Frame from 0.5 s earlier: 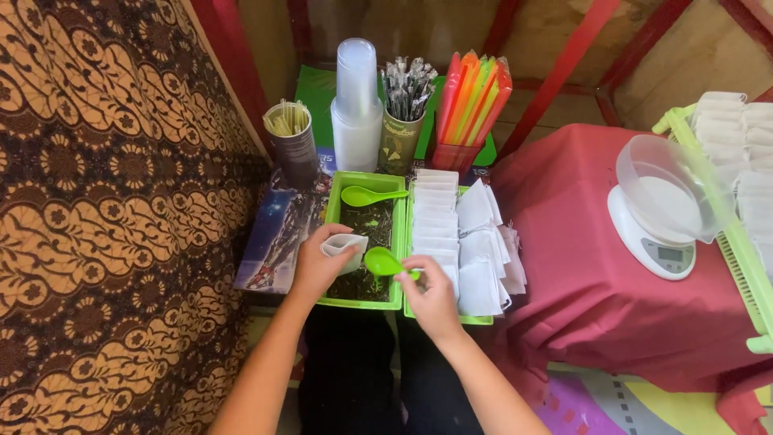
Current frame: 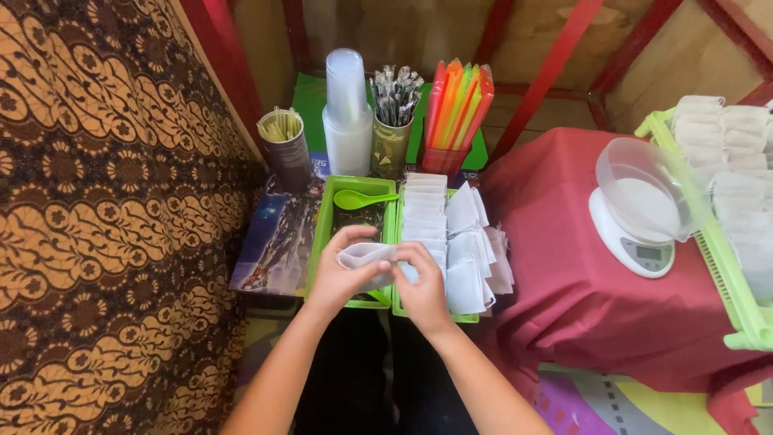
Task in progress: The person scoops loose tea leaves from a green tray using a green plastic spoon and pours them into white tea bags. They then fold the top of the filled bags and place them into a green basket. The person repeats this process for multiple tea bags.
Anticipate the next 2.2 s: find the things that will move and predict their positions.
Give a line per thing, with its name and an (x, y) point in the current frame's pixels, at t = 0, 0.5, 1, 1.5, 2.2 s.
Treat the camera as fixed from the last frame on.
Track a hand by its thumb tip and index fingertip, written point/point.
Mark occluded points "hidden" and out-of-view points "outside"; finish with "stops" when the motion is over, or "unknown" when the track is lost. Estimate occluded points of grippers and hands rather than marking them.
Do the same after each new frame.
white tea bag: (367, 259) (395, 271) (413, 288) (417, 312) (413, 304)
left hand: (392, 268)/(374, 231) (413, 282)/(402, 266) (429, 315)/(409, 272) (431, 330)/(413, 296) (419, 312)/(410, 296)
right hand: (387, 264)/(387, 262) (411, 263)/(415, 261) (427, 284)/(438, 277) (434, 306)/(431, 294) (443, 300)/(439, 296)

